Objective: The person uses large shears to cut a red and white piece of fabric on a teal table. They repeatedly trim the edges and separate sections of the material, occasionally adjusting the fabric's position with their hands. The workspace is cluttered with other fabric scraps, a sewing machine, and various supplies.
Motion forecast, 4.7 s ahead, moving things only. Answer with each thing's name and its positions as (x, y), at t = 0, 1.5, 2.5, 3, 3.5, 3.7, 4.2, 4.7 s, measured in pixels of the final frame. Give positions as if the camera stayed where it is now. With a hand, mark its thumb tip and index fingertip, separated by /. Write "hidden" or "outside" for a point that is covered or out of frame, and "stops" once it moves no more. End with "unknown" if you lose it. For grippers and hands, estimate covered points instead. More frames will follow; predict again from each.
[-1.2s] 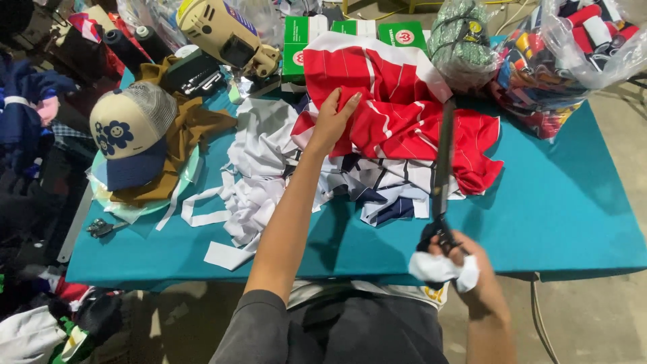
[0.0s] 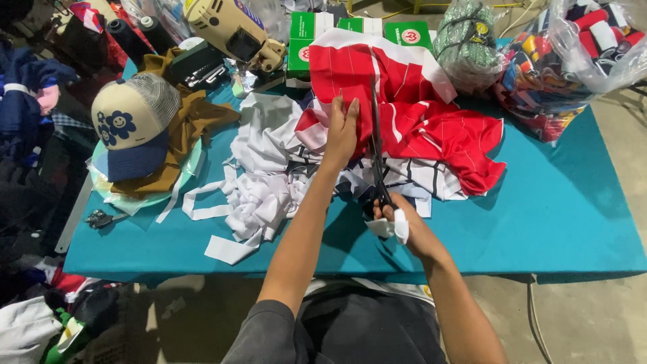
large black shears: (379, 162) (375, 144) (379, 143) (379, 143) (376, 146) (377, 146) (381, 140) (381, 140)
left hand: (357, 105)/(359, 103) (343, 75)/(358, 93) (337, 78)/(354, 74) (339, 70)/(360, 71) (335, 73)/(354, 72) (339, 75)/(358, 73) (346, 83)/(364, 78) (342, 85)/(359, 80)
right hand: (378, 205)/(369, 209) (379, 190)/(375, 184) stops

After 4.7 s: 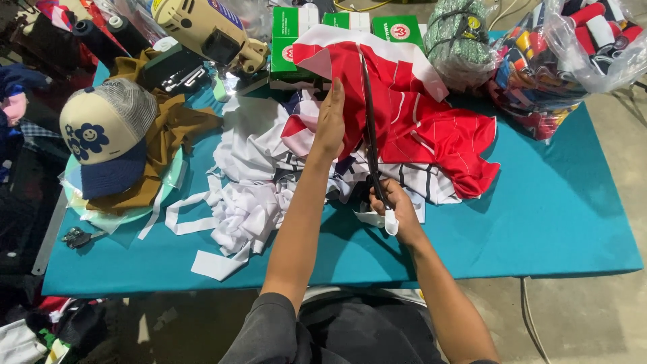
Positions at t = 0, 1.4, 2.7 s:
left hand: (329, 89)/(347, 83) (341, 91)/(359, 92) (344, 92)/(344, 82)

